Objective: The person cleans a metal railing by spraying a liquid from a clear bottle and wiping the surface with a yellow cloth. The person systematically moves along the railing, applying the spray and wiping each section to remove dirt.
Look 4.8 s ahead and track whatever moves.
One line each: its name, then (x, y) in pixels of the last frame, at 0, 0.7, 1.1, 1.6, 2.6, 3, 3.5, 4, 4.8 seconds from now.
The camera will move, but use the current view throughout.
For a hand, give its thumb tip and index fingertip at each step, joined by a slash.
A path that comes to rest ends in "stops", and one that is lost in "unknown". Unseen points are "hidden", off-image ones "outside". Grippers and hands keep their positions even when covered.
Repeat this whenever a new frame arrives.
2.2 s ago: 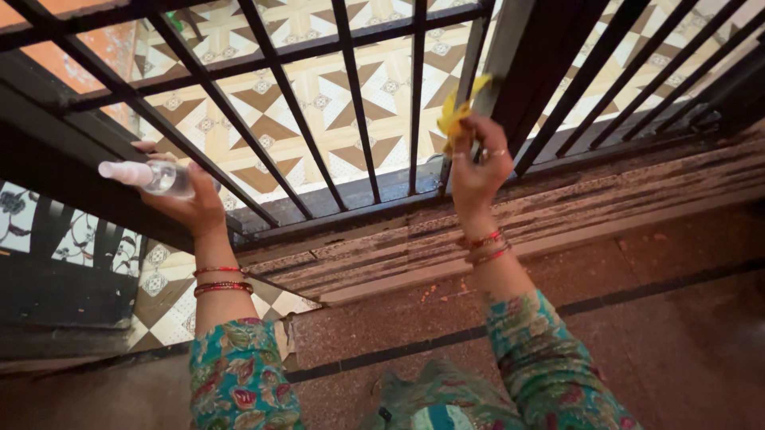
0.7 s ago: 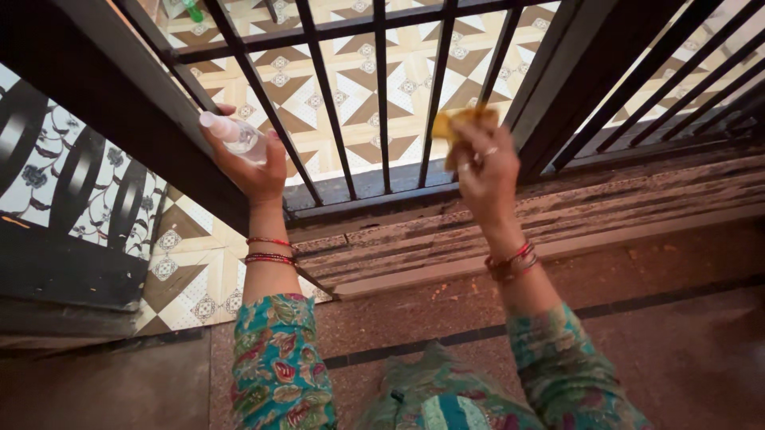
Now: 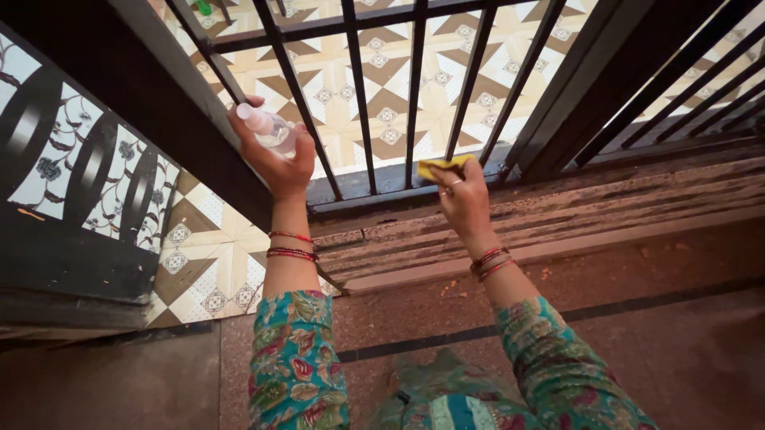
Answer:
clear spray bottle: (269, 129) (276, 133) (278, 128) (281, 133) (278, 136) (281, 135) (278, 134) (282, 130) (418, 199)
yellow cloth: (443, 167) (414, 125) (411, 183) (366, 106) (334, 148) (323, 202) (327, 206) (453, 164) (464, 182)
left hand: (300, 129)/(262, 105) (304, 128)/(265, 102) (305, 126)/(263, 100) (304, 129)/(266, 103) (301, 132)/(259, 102) (304, 131)/(259, 102) (303, 129)/(263, 101) (309, 127)/(269, 99) (434, 191)/(421, 158)
right hand: (439, 180)/(433, 167) (407, 137)/(399, 123) (410, 196)/(401, 184) (371, 131)/(348, 107) (325, 177)/(315, 158) (316, 233)/(314, 217) (339, 229)/(326, 207) (444, 188)/(445, 192) (469, 200)/(469, 176)

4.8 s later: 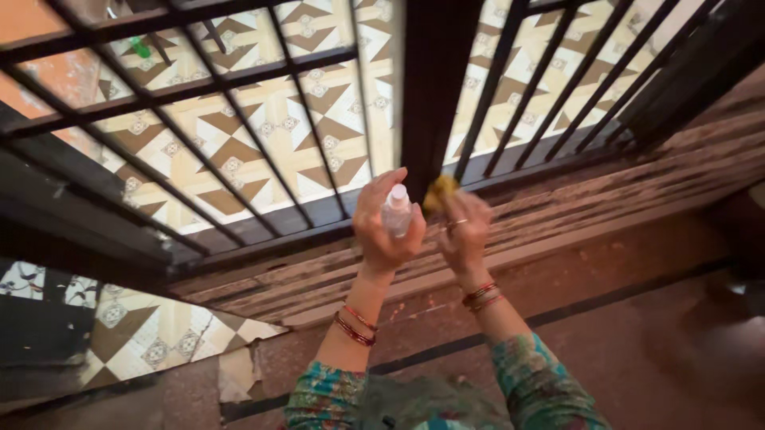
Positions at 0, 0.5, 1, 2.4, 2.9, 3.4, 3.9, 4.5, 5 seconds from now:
clear spray bottle: (397, 213) (410, 135) (408, 106) (431, 104) (430, 102) (428, 111) (428, 106) (422, 109) (417, 113)
yellow cloth: (440, 193) (448, 151) (459, 95) (483, 143) (584, 81) (533, 142) (612, 97) (559, 152) (699, 19)
left hand: (411, 205)/(397, 173) (434, 141)/(384, 88) (435, 110)/(405, 75) (452, 102)/(412, 63) (454, 103)/(418, 69) (451, 108)/(415, 75) (452, 102)/(415, 70) (450, 102)/(409, 70) (445, 106)/(404, 72)
right hand: (446, 211)/(444, 188) (406, 191)/(419, 167) (456, 131)/(464, 97) (492, 161)/(483, 139) (596, 109)/(590, 81) (542, 160)/(536, 136) (620, 116)/(620, 86) (568, 163)/(561, 147) (700, 41)/(707, 16)

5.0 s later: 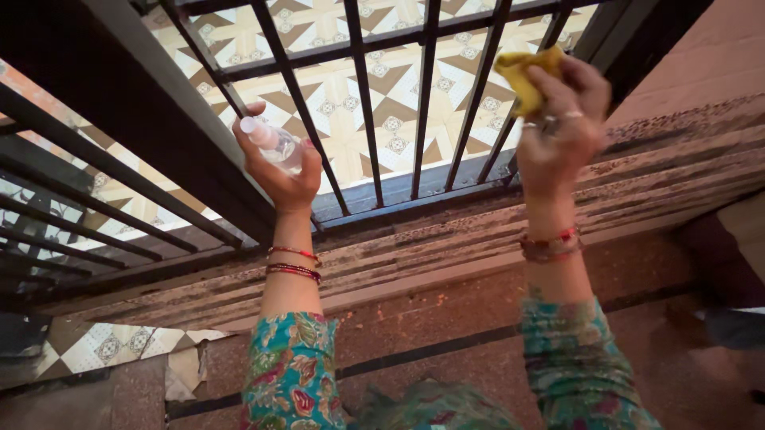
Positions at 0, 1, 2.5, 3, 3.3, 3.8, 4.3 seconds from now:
clear spray bottle: (275, 145) (267, 147) (284, 140) (288, 146) (291, 148) (282, 147) (290, 149)
yellow cloth: (527, 76) (573, 86) (451, 185) (351, 213) (400, 195) (576, 149) (585, 65)
left hand: (305, 139)/(259, 105) (303, 144)/(253, 107) (314, 137)/(271, 103) (312, 139)/(263, 105) (316, 140)/(271, 106) (313, 145)/(269, 111) (318, 146)/(276, 112)
right hand: (533, 95)/(530, 75) (574, 94)/(588, 67) (435, 204)/(436, 193) (338, 241)/(325, 218) (409, 220)/(401, 210) (575, 162)/(605, 148) (589, 54)/(587, 44)

